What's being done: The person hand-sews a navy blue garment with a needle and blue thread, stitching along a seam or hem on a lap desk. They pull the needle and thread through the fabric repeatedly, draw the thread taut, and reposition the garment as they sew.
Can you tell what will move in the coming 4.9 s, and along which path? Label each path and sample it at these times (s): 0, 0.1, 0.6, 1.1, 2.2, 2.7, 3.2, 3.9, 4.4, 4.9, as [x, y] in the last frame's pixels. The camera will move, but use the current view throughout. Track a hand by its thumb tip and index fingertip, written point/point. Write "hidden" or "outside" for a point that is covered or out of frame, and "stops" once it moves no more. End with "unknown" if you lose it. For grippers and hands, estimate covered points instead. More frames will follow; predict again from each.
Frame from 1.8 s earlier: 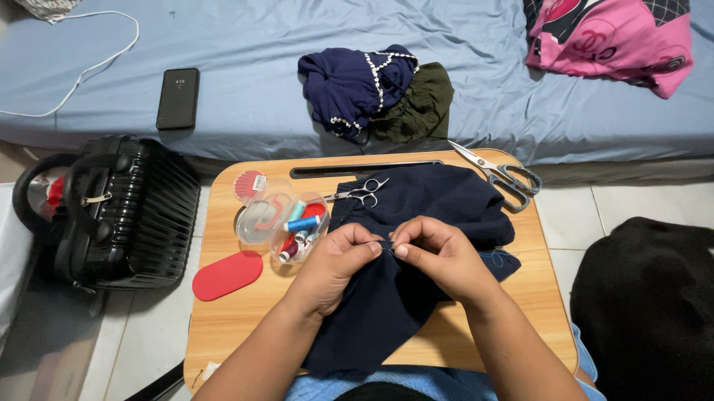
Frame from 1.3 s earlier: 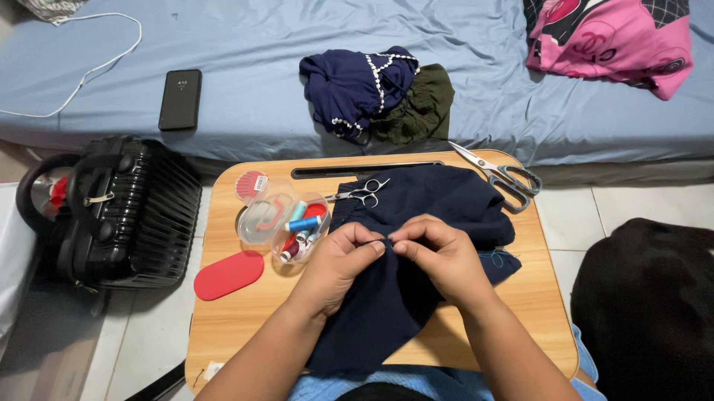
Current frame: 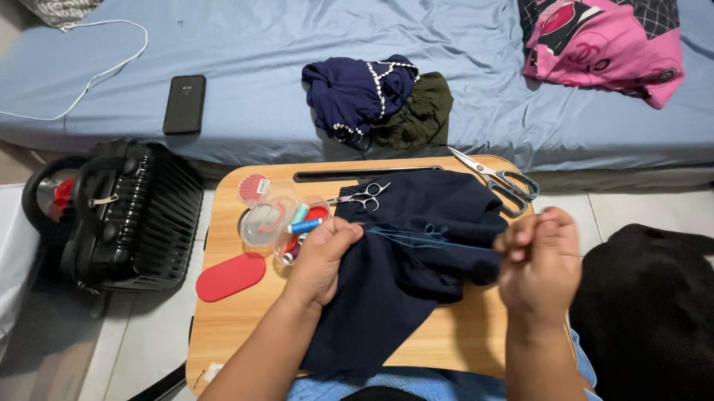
navy blue garment: [396, 267] [396, 268] [389, 270] [392, 268] [383, 274] [381, 274] [387, 272] [388, 264] [384, 272] [391, 270]
needle with blue thread: [496, 248] [515, 247] [393, 239] [401, 245] [376, 240] [377, 234] [392, 266] [471, 238] [384, 237] [402, 238]
left hand: [356, 230]/[353, 234] [353, 227]/[348, 231] [364, 236]/[361, 238] [358, 229]/[356, 232] [360, 234]/[358, 234] [365, 237]/[364, 238] [356, 226]/[353, 227] [339, 214]/[335, 219] [361, 229]/[358, 230] [358, 225]/[353, 227]
right hand: [553, 219]/[546, 220] [573, 220]/[568, 218] [399, 250]/[401, 241] [408, 253]/[410, 247] [382, 250]/[382, 241] [379, 246]/[383, 240] [399, 273]/[401, 271] [504, 238]/[505, 246] [386, 243]/[390, 239] [414, 246]/[411, 241]

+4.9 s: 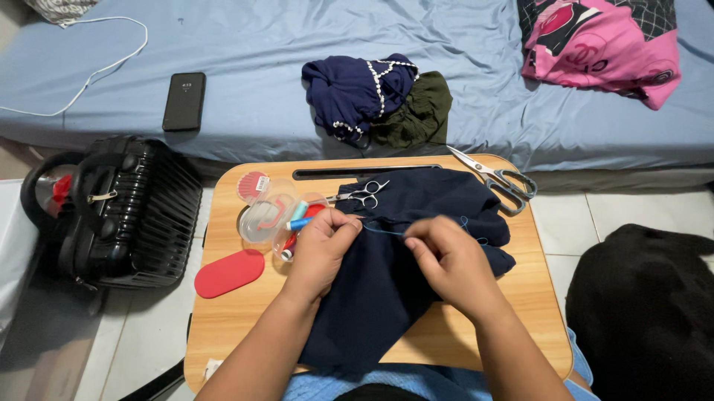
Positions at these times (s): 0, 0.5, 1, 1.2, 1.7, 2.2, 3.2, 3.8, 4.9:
needle with blue thread: [402, 235] [391, 250] [389, 244] [389, 243] [389, 242] [385, 233] [391, 244] [394, 248] [394, 242]
left hand: [358, 222]/[353, 224] [375, 241]/[372, 242] [376, 243]/[371, 246] [375, 243]/[372, 246] [377, 246]/[377, 244] [384, 249]/[382, 241] [377, 246]/[378, 245] [377, 247]/[382, 248] [379, 244]/[378, 243]
right hand: [414, 243]/[411, 238] [406, 255]/[405, 247] [410, 255]/[402, 244] [409, 255]/[401, 243] [407, 252]/[401, 241] [397, 243]/[400, 235] [401, 246]/[400, 239] [404, 249]/[401, 250] [403, 246]/[403, 243]

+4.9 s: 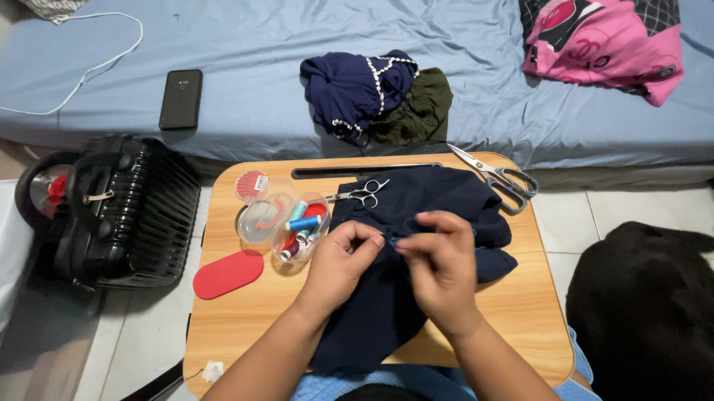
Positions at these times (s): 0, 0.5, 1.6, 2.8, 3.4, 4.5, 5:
needle with blue thread: [395, 241] [495, 247] [389, 233] [375, 232] [405, 239] [388, 239] [395, 241]
left hand: [379, 242]/[378, 241] [342, 219]/[342, 220] [353, 221]/[354, 223] [361, 230]/[362, 231] [356, 227]/[358, 229] [367, 242]/[365, 242] [363, 237]/[363, 238]
right hand: [403, 245]/[404, 241] [553, 214]/[547, 214] [393, 239]/[395, 235] [382, 239]/[382, 228] [414, 238]/[415, 237] [405, 247]/[399, 233] [402, 247]/[407, 241]

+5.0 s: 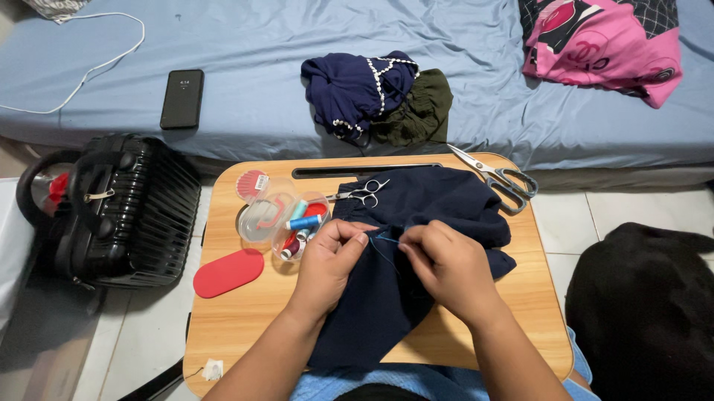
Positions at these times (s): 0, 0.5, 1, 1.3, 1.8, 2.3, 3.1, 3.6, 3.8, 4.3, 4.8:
needle with blue thread: [396, 241] [399, 266] [382, 241] [380, 237] [423, 295] [412, 240] [417, 244] [423, 266] [417, 257] [394, 247] [393, 249]
left hand: [364, 237]/[364, 237] [357, 230]/[357, 230] [369, 237]/[370, 237] [371, 238]/[372, 238] [353, 222]/[354, 222] [358, 228]/[359, 230] [376, 246]/[383, 242] [356, 229]/[361, 228] [371, 240]/[377, 238] [374, 245]/[377, 243] [379, 249]/[382, 246]
right hand: [403, 247]/[408, 241] [410, 278]/[412, 265] [381, 255]/[391, 246] [383, 249]/[390, 245] [435, 305]/[438, 304] [423, 254]/[426, 241] [428, 256]/[424, 237] [432, 270]/[432, 264] [424, 268]/[424, 260] [407, 259]/[403, 248] [403, 258]/[404, 251]

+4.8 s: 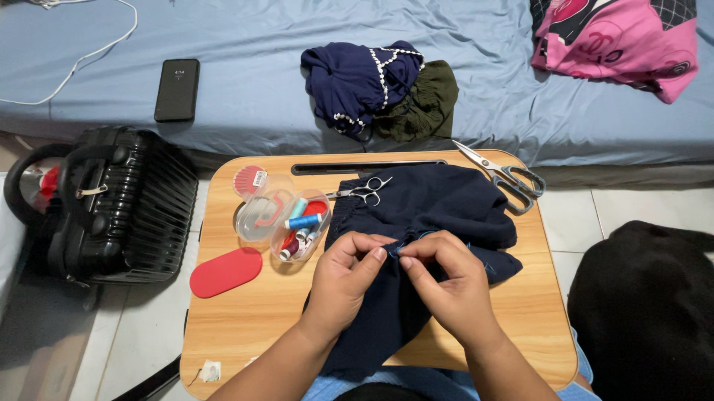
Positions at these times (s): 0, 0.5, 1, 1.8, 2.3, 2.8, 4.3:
needle with blue thread: [396, 252] [402, 252] [429, 243] [416, 276] [418, 234] [457, 262] [404, 240]
left hand: [381, 252]/[384, 248] [371, 246]/[376, 245] [373, 244]/[376, 243] [362, 227]/[362, 228] [374, 240]/[377, 244] [380, 251]/[386, 248] [379, 247]/[381, 247]
right hand: [406, 262]/[407, 255] [410, 262]/[409, 258] [444, 262]/[438, 246] [421, 282]/[425, 282] [439, 242]/[435, 230] [456, 257]/[470, 251] [408, 249]/[413, 249]

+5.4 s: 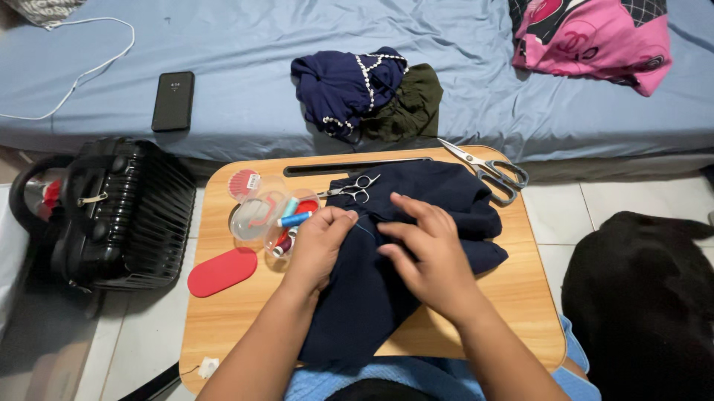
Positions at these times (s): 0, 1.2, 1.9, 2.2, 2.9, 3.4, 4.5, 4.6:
navy blue garment: [374, 265] [364, 246] [370, 249] [385, 303] stops
needle with blue thread: [371, 233] [485, 219] [457, 243] [405, 249] [414, 257] [413, 237] [419, 252] [419, 251]
left hand: [351, 216]/[352, 226] [306, 159]/[305, 168] [328, 177]/[328, 180] [402, 249]/[418, 226] [409, 262]/[419, 235] [394, 245]/[395, 243] [415, 263]/[418, 257] [412, 257]/[413, 256]
right hand: [385, 252]/[389, 233] [543, 237]/[530, 238] [476, 245]/[469, 246] [412, 260]/[415, 259] [423, 255]/[419, 256] [429, 249]/[429, 246] [432, 248]/[425, 254] [437, 249]/[423, 252]

